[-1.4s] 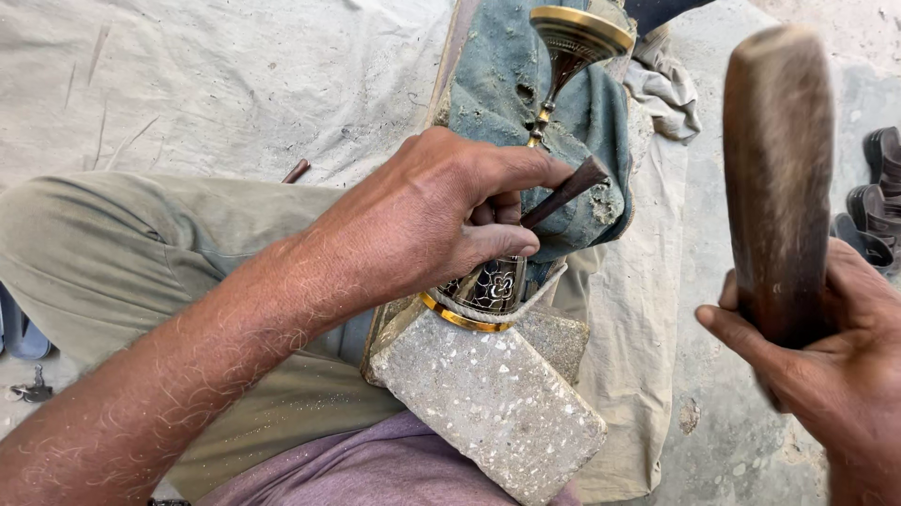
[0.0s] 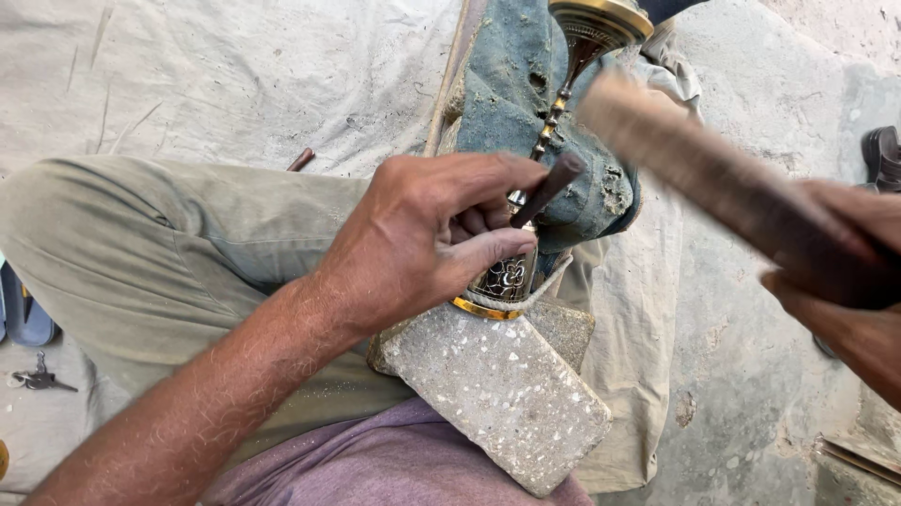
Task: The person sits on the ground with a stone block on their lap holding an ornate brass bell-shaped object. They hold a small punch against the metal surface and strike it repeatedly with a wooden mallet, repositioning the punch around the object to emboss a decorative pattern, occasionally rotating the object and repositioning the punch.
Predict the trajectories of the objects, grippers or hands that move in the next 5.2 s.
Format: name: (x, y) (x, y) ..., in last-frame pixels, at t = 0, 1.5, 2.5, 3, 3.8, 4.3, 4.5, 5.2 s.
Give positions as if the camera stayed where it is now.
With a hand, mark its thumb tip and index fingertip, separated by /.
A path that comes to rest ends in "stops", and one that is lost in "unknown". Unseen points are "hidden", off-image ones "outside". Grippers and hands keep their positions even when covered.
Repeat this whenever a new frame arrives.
metal punch: (543, 193) (375, 218) (505, 354) (468, 252) (597, 303) (589, 302) (584, 286) (514, 231)
wooden mallet stick: (746, 194) (675, 266) (610, 330) (581, 359) (707, 386) (671, 335) (732, 325) (787, 339)
ornate brass goblet: (541, 152) (541, 152) (548, 175) (534, 174) stops
left hand: (534, 247)/(553, 188) (412, 251)/(387, 211) (463, 370)/(507, 325) (481, 288)/(475, 245) (548, 303)/(622, 287) (539, 313)/(611, 285) (542, 311)/(598, 270) (534, 261)/(539, 195)
right hand: (767, 283)/(782, 238) (619, 283)/(639, 270) (563, 30)/(591, 11) (549, 379)/(575, 316) (611, 393)/(638, 384) (640, 381)/(664, 368) (652, 363)/(681, 352) (711, 333)/(752, 299)

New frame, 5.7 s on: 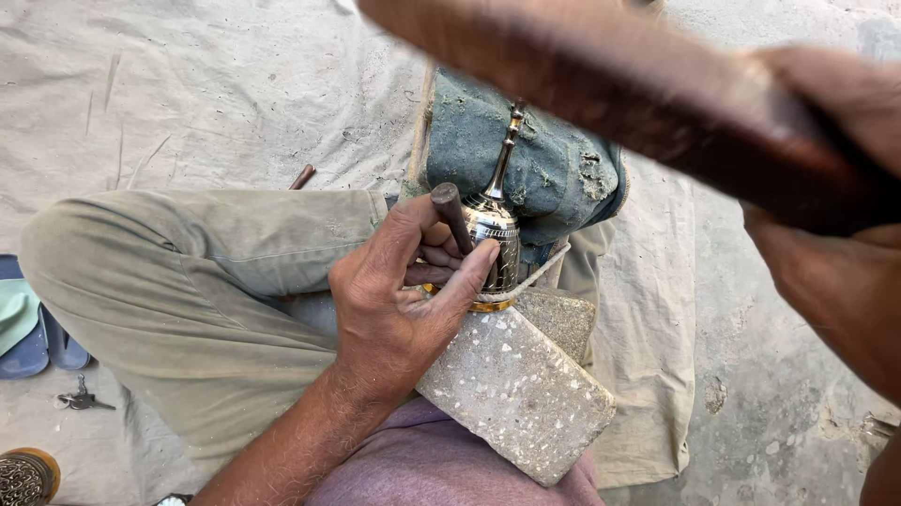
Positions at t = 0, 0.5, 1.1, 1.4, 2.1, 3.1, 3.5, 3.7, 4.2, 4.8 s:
metal punch: (456, 222) (517, 228) (588, 282) (593, 248) (591, 267) (479, 225) (454, 245) (458, 241) (536, 221) (471, 208)
wooden mallet stick: (641, 98) (663, 128) (670, 317) (767, 312) (747, 317) (814, 278) (591, 166) (504, 94) (812, 145) (644, 131)
left hand: (492, 253)/(458, 208) (517, 264)/(510, 212) (550, 277)/(582, 273) (572, 294)/(621, 233) (550, 284)/(605, 254) (518, 244)/(492, 201) (495, 258)/(454, 234) (501, 257)/(467, 234) (534, 256)/(529, 211) (501, 243)/(475, 198)
right hand: (718, 173)/(743, 75) (702, 225)/(727, 165) (650, 364)/(702, 332) (681, 351)/(714, 324) (648, 326)/(677, 304) (749, 250)/(779, 217) (774, 224)/(756, 150) (749, 202)/(750, 103) (763, 261)/(750, 230) (780, 214)/(802, 146)

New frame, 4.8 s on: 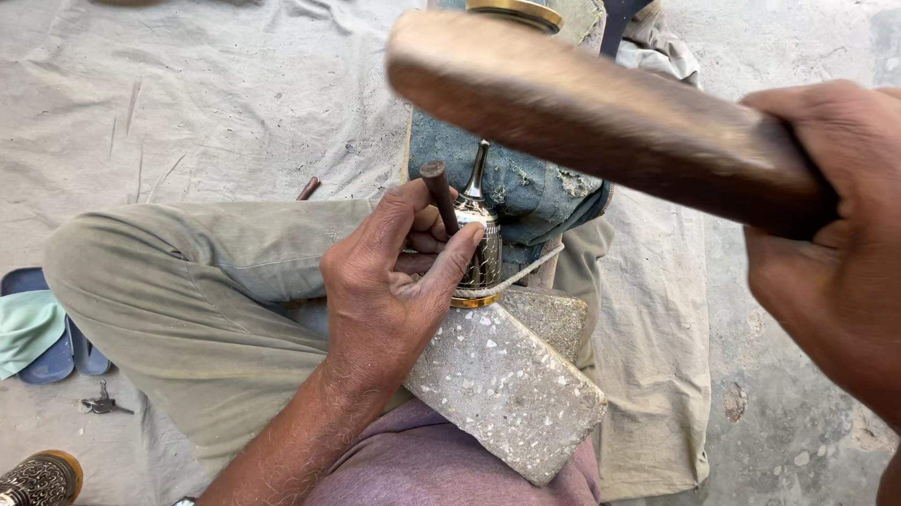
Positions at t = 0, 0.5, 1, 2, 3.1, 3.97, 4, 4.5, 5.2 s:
metal punch: (445, 204) (442, 238) (494, 192) (575, 301) (562, 246) (482, 202) (478, 201) (561, 222) (568, 264)
wooden mallet stick: (612, 124) (539, 185) (804, 119) (652, 369) (725, 305) (641, 94) (718, 85) (768, 264) (703, 354)
left hand: (475, 237)/(448, 194) (472, 244)/(441, 231) (510, 228)/(494, 181) (548, 281)/(570, 296) (519, 254)/(587, 229) (490, 235)/(478, 182) (486, 236)/(472, 185) (537, 257)/(575, 216) (522, 276)/(582, 255)
right hand: (753, 199)/(763, 128) (717, 193)/(680, 110) (712, 223)/(761, 179) (601, 331)/(635, 326) (632, 317)/(652, 310) (635, 193)/(655, 141) (625, 176)/(652, 117) (685, 281)/(737, 223) (619, 356)/(653, 343)

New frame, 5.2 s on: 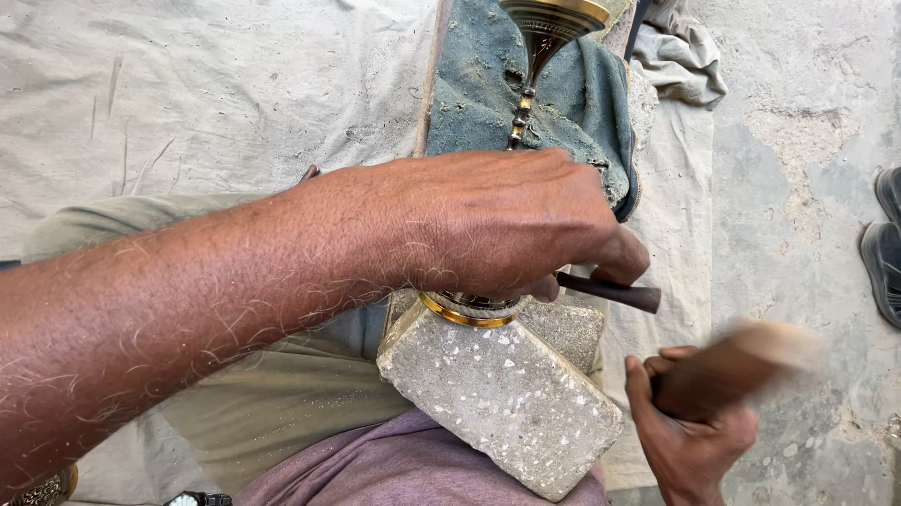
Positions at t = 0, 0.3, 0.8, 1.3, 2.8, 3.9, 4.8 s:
metal punch: (602, 290) (600, 314) (613, 340) (611, 283) (565, 192) (566, 196) (595, 294)
wooden mallet stick: (725, 371) (705, 377) (747, 438) (704, 342) (743, 196) outside (751, 375)
left hand: (550, 300)/(618, 281) (596, 288)/(601, 309) (576, 340)/(575, 321) (545, 279)/(589, 276) (546, 242)/(570, 183) (544, 247)/(575, 186) (550, 291)/(607, 288)
right hand: (635, 368)/(671, 356) (617, 351)/(650, 351) (641, 352)/(678, 351) (615, 356)/(638, 352) (729, 266)/(768, 202) (793, 221)/(847, 139) (645, 375)/(668, 371)

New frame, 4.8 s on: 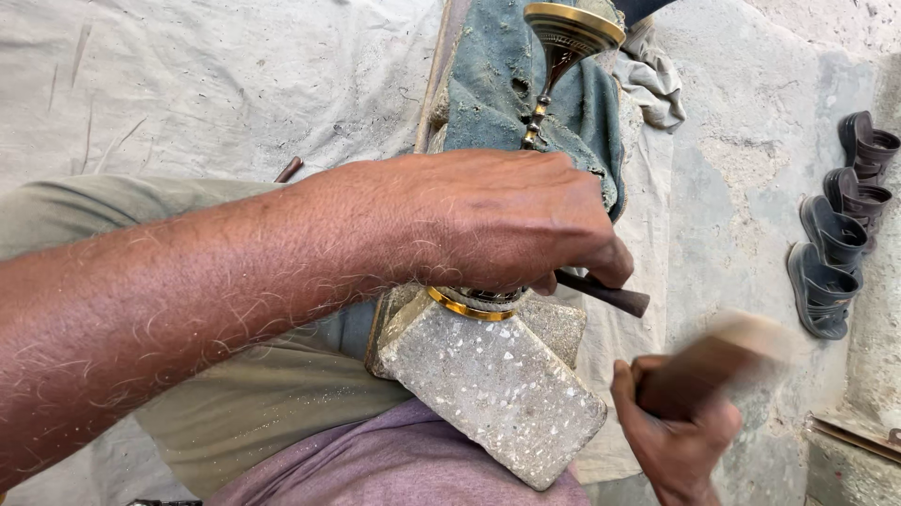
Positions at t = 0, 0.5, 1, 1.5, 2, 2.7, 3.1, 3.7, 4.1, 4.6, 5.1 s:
metal punch: (597, 290) (594, 239) (593, 248) (558, 185) (532, 177) (583, 241) (580, 274) (570, 216) (554, 199) (513, 167) (480, 164)
wooden mallet stick: (711, 368) (767, 389) (774, 332) (714, 195) (705, 115) (790, 298) (695, 334) (772, 261) (827, 190) (771, 87) (621, 98)
left hand: (557, 286)/(607, 284) (562, 274)/(633, 220) (553, 278)/(622, 233) (542, 236)/(561, 175) (531, 227)/(534, 163) (543, 272)/(594, 227) (530, 294)/(593, 265) (534, 258)/(588, 201) (532, 244)/(567, 179) (508, 219)/(516, 158) (498, 217)/(483, 161)
right hand: (620, 369)/(640, 365) (654, 367)/(693, 364) (651, 381)/(724, 312) (715, 271)/(764, 215) (720, 201)/(755, 159) (681, 370)/(714, 338) (631, 376)/(661, 361) (695, 351)/(748, 294) (716, 302)/(741, 258) (731, 199)/(744, 120) (702, 144)/(687, 77)

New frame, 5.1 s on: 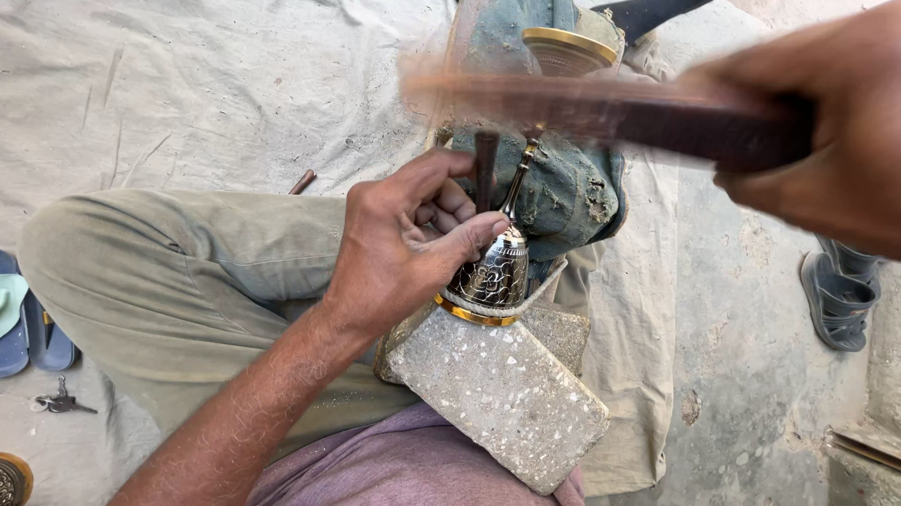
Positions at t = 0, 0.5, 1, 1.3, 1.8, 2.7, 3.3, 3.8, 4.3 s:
metal punch: (484, 176) (451, 186) (476, 193) (479, 191) (506, 198) (520, 199) (556, 225) (571, 236) (582, 261)
wooden mallet stick: (619, 112) (574, 104) (689, 83) (654, 95) (625, 148) (636, 129) (632, 192) (702, 201) (762, 259)
left hand: (501, 226)/(487, 173) (484, 223)/(461, 196) (510, 231)/(477, 218) (511, 227)/(481, 207) (524, 235)/(502, 209) (529, 244)/(514, 210) (550, 264)/(556, 208) (556, 277)/(567, 224) (555, 297)/(571, 255)
right hand: (699, 155)/(683, 92) (688, 123)/(646, 63) (745, 162)/(762, 70) (738, 169)/(721, 87) (712, 184)/(692, 110) (698, 218)/(699, 151) (692, 256)/(687, 189) (692, 303)/(716, 242) (670, 330)/(701, 278)

